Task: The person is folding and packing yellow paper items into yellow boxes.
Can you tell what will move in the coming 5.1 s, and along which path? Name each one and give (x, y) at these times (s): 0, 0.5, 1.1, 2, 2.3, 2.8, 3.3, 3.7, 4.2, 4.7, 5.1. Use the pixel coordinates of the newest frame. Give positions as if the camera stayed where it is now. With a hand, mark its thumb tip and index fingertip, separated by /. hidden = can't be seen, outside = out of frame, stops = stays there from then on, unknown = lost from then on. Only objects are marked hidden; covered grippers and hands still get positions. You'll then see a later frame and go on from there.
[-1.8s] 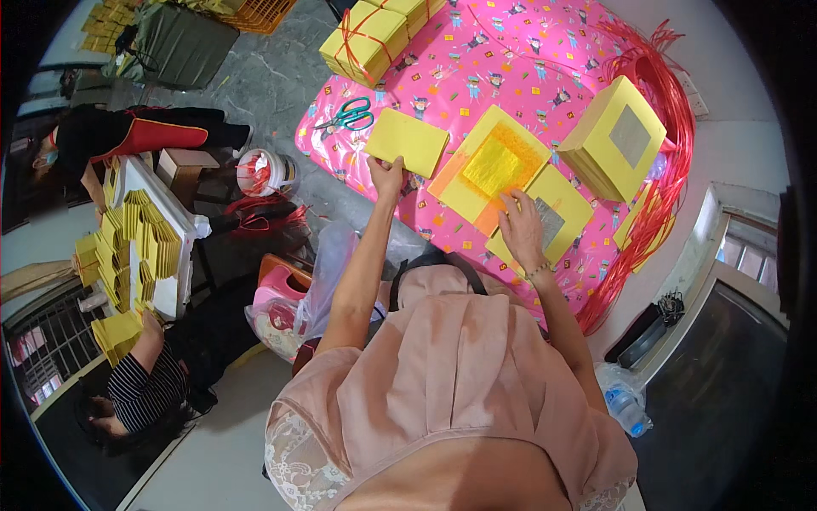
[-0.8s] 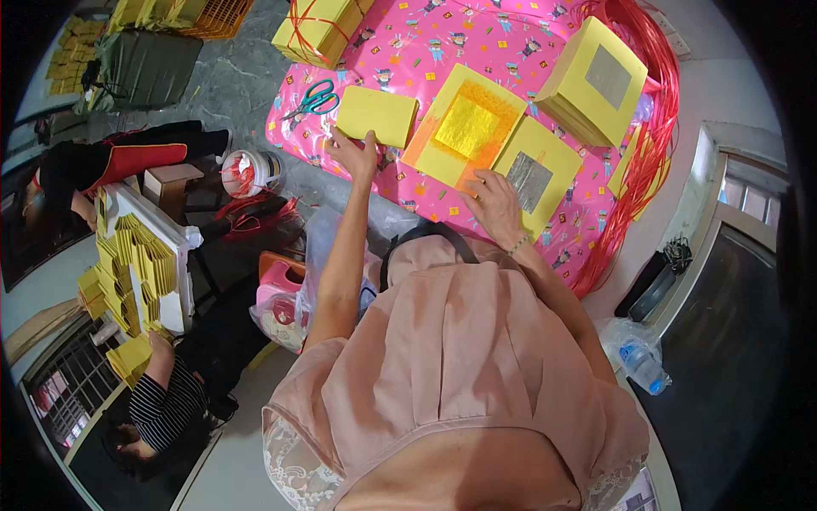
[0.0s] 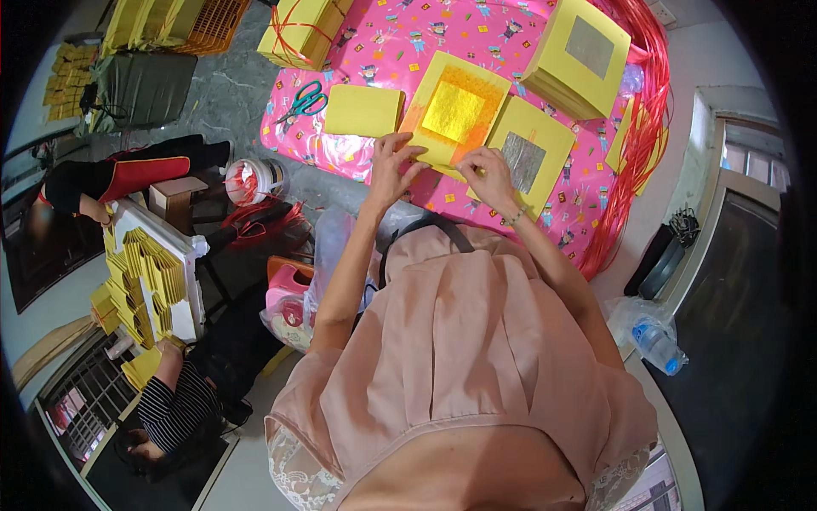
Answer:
left hand: (423, 168)/(421, 151) (423, 168)/(422, 150) (424, 166)/(421, 150) (422, 167)/(420, 150) (422, 168)/(419, 151) (424, 166)/(420, 149) (432, 156)/(415, 142) (436, 157)/(427, 146) (436, 150)/(426, 137) (436, 151)/(429, 141) (429, 152)/(428, 144)
right hand: (461, 166)/(464, 168) (460, 164)/(464, 167) (473, 169)/(468, 165) (474, 176)/(470, 168) (475, 172)/(470, 168) (466, 180)/(472, 171) (472, 169)/(480, 164) (456, 169)/(462, 134) (456, 168)/(462, 144) unknown

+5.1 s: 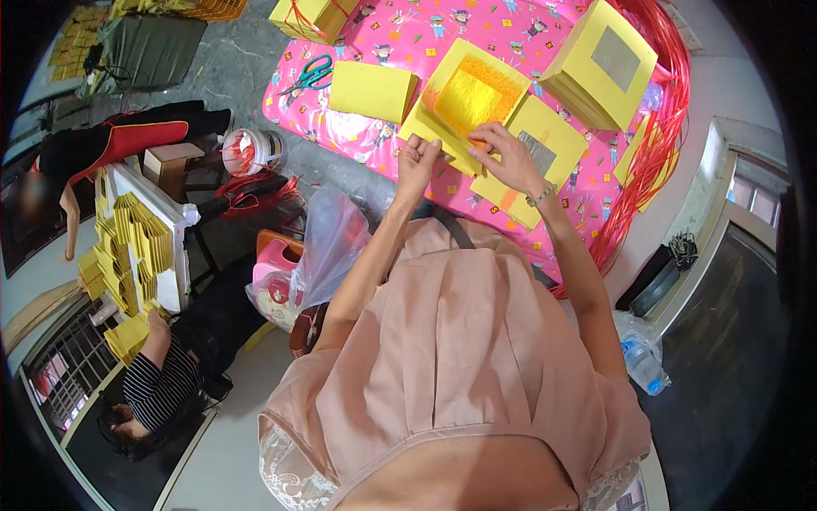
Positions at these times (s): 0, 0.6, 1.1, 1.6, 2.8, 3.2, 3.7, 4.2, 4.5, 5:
bunch of yellow paper sheets with gold foil: (471, 101) (468, 106) (473, 100) (464, 106) (463, 114) (465, 111) (461, 110) (461, 119) (465, 110) (468, 105)
left hand: (437, 140)/(437, 132) (446, 139)/(431, 121) (436, 143)/(409, 123) (426, 145)/(391, 127) (466, 167)/(438, 122) unknown
right hand: (472, 153)/(474, 138) (485, 136)/(488, 137) (476, 145)/(482, 143) (471, 147)/(478, 130) (514, 117)/(513, 106) (513, 123)/(512, 111) (510, 133)/(507, 123) (514, 125)/(512, 115) (518, 101)/(525, 88) (462, 188)/(470, 149)

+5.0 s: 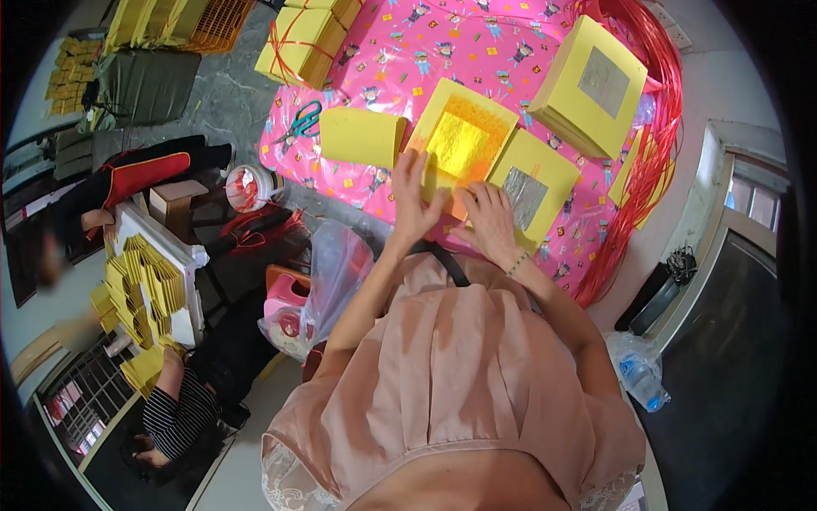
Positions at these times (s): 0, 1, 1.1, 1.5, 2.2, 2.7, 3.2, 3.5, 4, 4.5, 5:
left hand: (444, 192)/(424, 155) (380, 175)/(413, 169) (388, 174)/(416, 169) (423, 170)/(428, 164) (431, 167)/(434, 168) (430, 165)/(432, 165) (427, 169)/(431, 169) (425, 182)/(411, 173) (448, 186)/(452, 172) (448, 188)/(445, 166) (464, 162)/(461, 151)
right hand: (457, 228)/(462, 190) (472, 202)/(471, 174) (475, 201)/(475, 175) (478, 193)/(477, 169) (477, 185)/(480, 173) (480, 184)/(480, 178) (480, 179)/(482, 176) (472, 179)/(479, 179) (470, 188)/(481, 168) (461, 167)/(480, 145) (445, 188)/(475, 145)

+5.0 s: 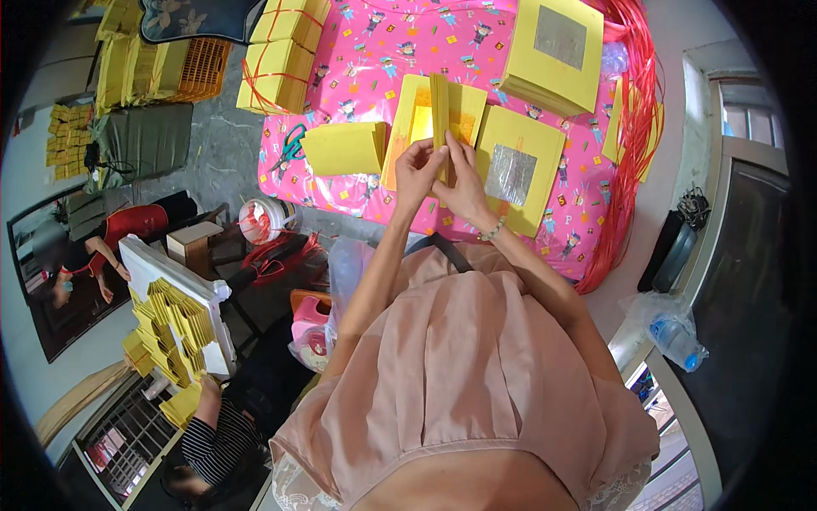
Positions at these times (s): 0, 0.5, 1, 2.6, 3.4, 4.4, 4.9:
bunch of yellow paper sheets with gold foil: (438, 128) (445, 140) stops
right hand: (432, 180)/(451, 132) (450, 167)/(456, 139) (455, 163)/(455, 143) (454, 167)/(458, 147) stops

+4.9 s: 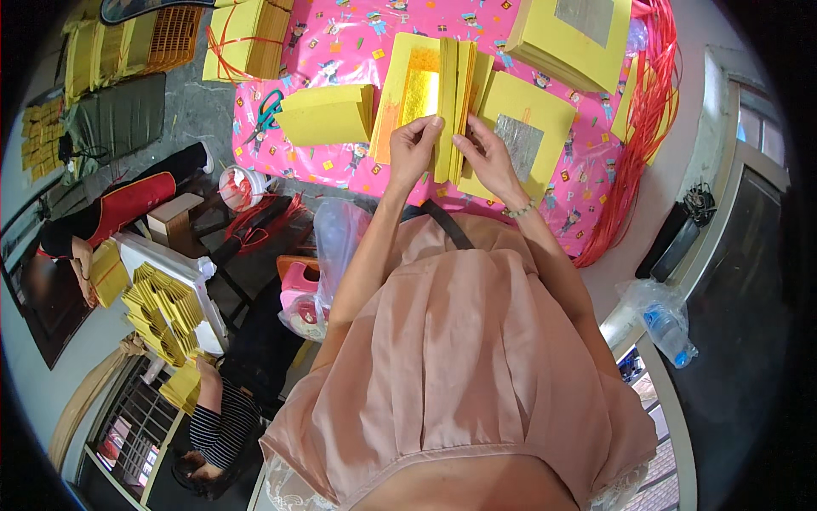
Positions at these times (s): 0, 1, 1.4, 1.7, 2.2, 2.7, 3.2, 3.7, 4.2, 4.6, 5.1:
bunch of yellow paper sheets with gold foil: (447, 107) (445, 106) (446, 103) (441, 100) (438, 98) (443, 103) (431, 127) (439, 121) (453, 143) (475, 132) (482, 125)
left hand: (438, 120)/(444, 118) (436, 117)/(443, 117) (435, 116)/(443, 119) (432, 112)/(439, 115) (404, 106)/(389, 87) (408, 111)/(412, 97) (411, 127)/(410, 105) (403, 134)/(428, 118) (428, 138)/(435, 111) (461, 139)/(460, 107) (449, 99)/(451, 85)
right hand: (454, 138)/(456, 115) (467, 133)/(479, 104) (467, 114)/(473, 95) (469, 123)/(475, 111) (466, 103)/(469, 91) (482, 104)/(477, 84) (507, 135)/(493, 100) (483, 137)/(478, 121) (496, 140)/(500, 131) (486, 145)/(500, 104) (500, 124)/(489, 109)

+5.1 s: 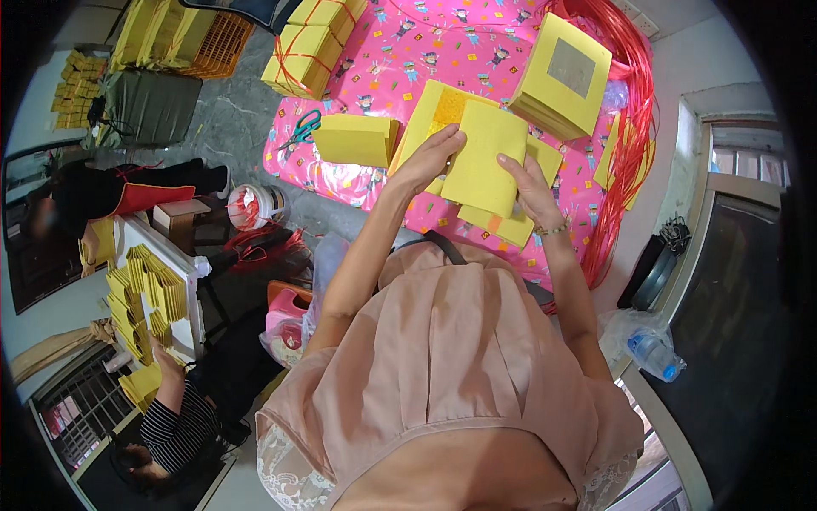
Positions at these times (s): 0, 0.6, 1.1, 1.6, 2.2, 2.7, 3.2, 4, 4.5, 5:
bunch of yellow paper sheets with gold foil: (485, 158) (494, 165) (492, 166) (464, 163) (458, 176) (450, 182) (439, 181) (430, 207) (391, 229) (341, 190)
left hand: (462, 133)/(464, 127) (478, 155)/(478, 135) (470, 158)/(471, 142) (448, 152)/(449, 138) (441, 160)/(442, 143) (433, 165)/(439, 155) (421, 166)/(425, 156) (409, 192)/(407, 179) (365, 223)/(372, 208) (325, 217)/(328, 204)
right hand: (500, 156)/(492, 147) (496, 171)/(504, 144) (495, 168)/(501, 141) (469, 160)/(475, 142) (484, 144)/(484, 152) (472, 161)/(470, 174) (456, 184)/(459, 204) (453, 189)/(450, 187) (421, 210)/(419, 204) (370, 193)/(373, 185)

